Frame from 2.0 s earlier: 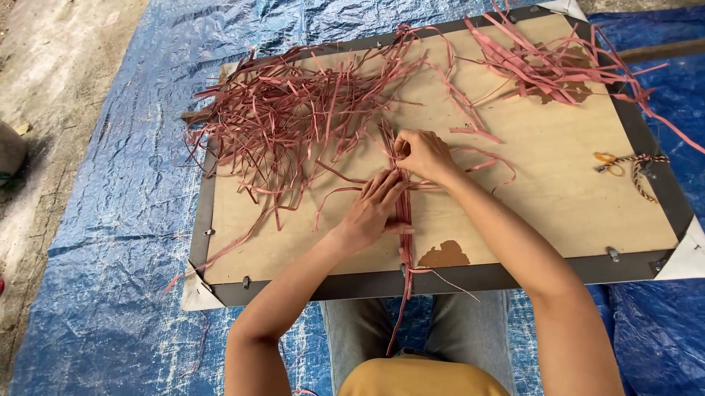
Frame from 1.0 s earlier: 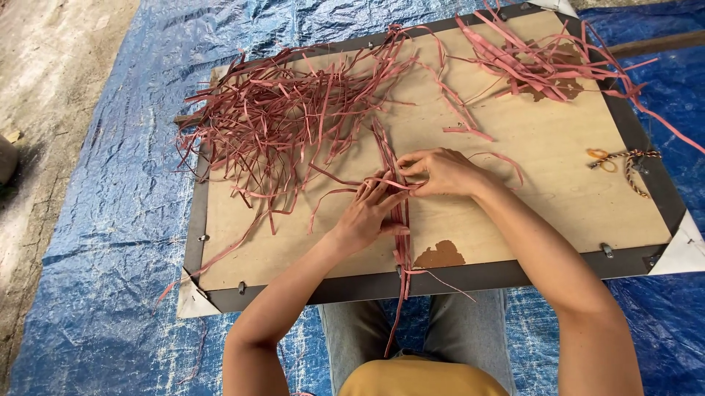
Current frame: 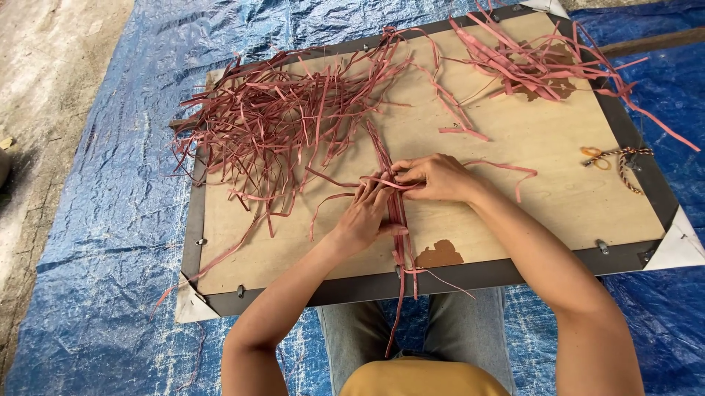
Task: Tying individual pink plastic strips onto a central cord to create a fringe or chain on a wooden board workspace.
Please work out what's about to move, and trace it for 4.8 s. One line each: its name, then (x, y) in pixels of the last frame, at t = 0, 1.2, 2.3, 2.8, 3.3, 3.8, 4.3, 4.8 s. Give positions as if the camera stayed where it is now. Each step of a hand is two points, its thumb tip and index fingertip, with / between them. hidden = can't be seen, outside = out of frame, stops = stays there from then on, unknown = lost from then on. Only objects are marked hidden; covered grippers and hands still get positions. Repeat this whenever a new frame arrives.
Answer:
long curved pink plastic strip: (474, 163) (477, 163) (495, 153) (520, 133) (547, 115) (532, 162) (469, 193) (470, 147)
right hand: (402, 199)/(394, 184) (400, 196)/(393, 177) (410, 183)/(409, 169) (432, 146)/(448, 152) (479, 119)/(465, 118) (407, 156)/(397, 161) (389, 171)/(381, 174) (394, 150)/(384, 148)

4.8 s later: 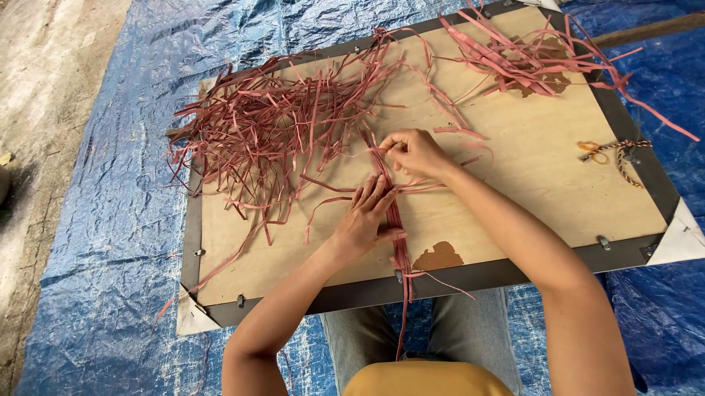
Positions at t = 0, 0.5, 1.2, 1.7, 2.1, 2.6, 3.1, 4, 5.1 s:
long curved pink plastic strip: (468, 146) (458, 130) (453, 128) (458, 130) (456, 128) (457, 129) (462, 130) (469, 133) (480, 135)
right hand: (392, 152)/(381, 151) (391, 152)/(381, 151) (375, 146)/(371, 146) (374, 148)/(374, 142) (374, 135)/(377, 132) (384, 138)/(379, 127) (373, 137)/(369, 139) (388, 113)/(379, 111) (405, 199)/(416, 190)

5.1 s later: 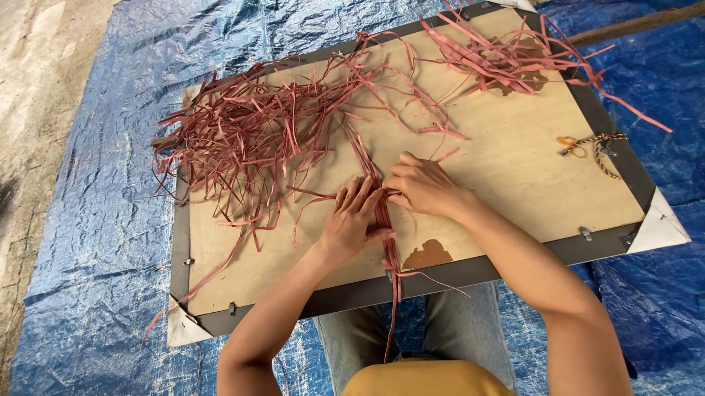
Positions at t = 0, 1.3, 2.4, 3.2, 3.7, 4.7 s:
bundle of pink plastic strips: (382, 209) (374, 204) (372, 199) (370, 196) (371, 192) (317, 185)
long curved pink plastic strip: (447, 131) (447, 131) (447, 131) (447, 131) (447, 131) (478, 126)
pink plastic strip: (382, 192) (371, 185) (372, 185) (374, 181) (379, 176) (388, 170)
left hand: (395, 238)/(381, 189) (384, 224)/(372, 180) (378, 195)/(375, 175) (371, 186)/(371, 182) (374, 181)/(385, 173) (298, 161)/(308, 137)
right hand: (389, 200)/(400, 191) (384, 193)/(391, 189) (383, 193)/(381, 187) (388, 184)/(385, 184) (379, 185)/(376, 182) (395, 168)/(395, 169)

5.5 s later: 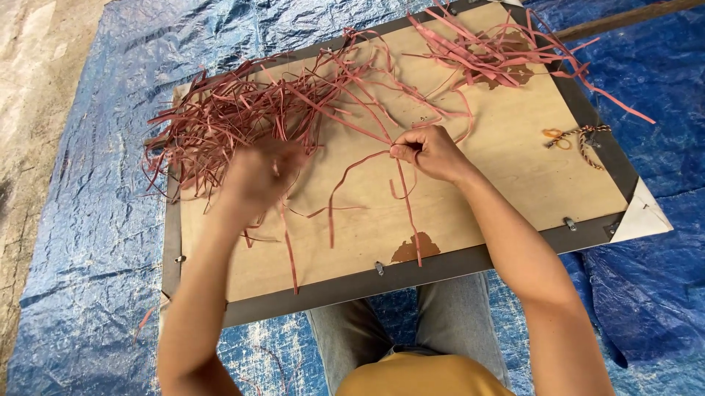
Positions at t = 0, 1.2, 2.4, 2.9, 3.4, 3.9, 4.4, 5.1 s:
long curved pink plastic strip: (468, 116) (443, 124) (451, 124) (514, 99) (519, 108) (525, 118) stops
pink plastic strip: (380, 153) (356, 173) (348, 176) (347, 176) (349, 178) stops
long pink plastic strip: (398, 160) (373, 180) (388, 165) (464, 133) (448, 147) (439, 148) (462, 133) (381, 167)
left hand: (314, 170)/(318, 164) (357, 174)/(358, 170) (341, 171)/(342, 170) (343, 171)/(339, 167) (350, 178)/(346, 178) stops
right hand: (390, 151)/(392, 157) (371, 174)/(381, 184) (399, 153)/(401, 160) (461, 139)/(455, 121) (527, 152)/(495, 152) (439, 154)/(438, 149) (462, 125)/(460, 106) (372, 171)/(361, 141)

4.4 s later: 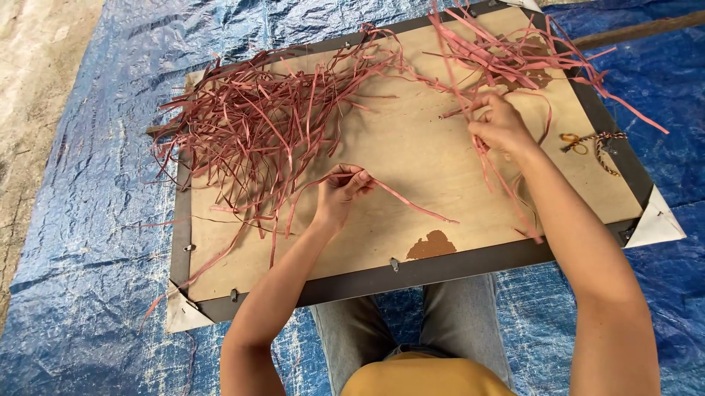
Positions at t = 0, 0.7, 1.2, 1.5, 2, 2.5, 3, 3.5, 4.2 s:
long pink plastic strip: (476, 134) (400, 164) (408, 152) (489, 76) (393, 155) (376, 171) (369, 176) stops
right hand: (478, 126)/(476, 108) (392, 167)/(383, 136) (422, 117)/(420, 103) (490, 77)/(494, 76) (387, 155)/(382, 139) (373, 172)/(369, 155) (373, 183)/(369, 172) (374, 169)/(369, 169) (380, 176)/(369, 170)

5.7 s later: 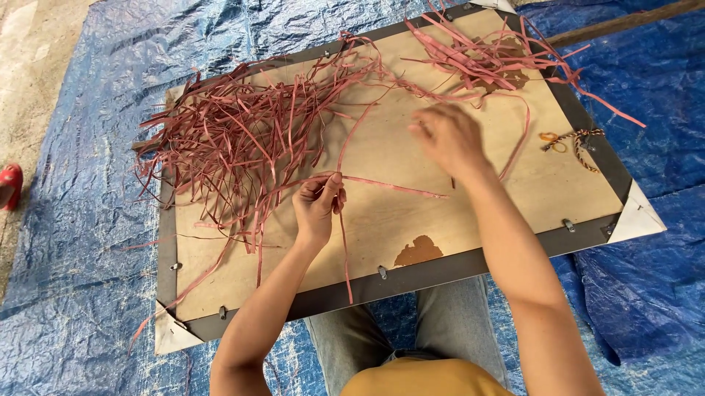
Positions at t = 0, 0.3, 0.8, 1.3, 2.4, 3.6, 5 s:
short pink plastic strip: (449, 158) (449, 158) (447, 161) (475, 134) (382, 142) (371, 171) (399, 163)
left hand: (338, 175)/(340, 181) (338, 174)/(340, 180) (338, 174)/(341, 182) (336, 174)/(339, 182) (339, 177)/(341, 184) (351, 181)/(352, 194) (353, 182)/(352, 194)
right hand: (423, 127)/(424, 114) (455, 148)/(461, 136) (442, 158)/(457, 161) (470, 125)/(464, 117) (379, 142)/(378, 145) (357, 178)/(350, 173) (368, 175)/(361, 177)

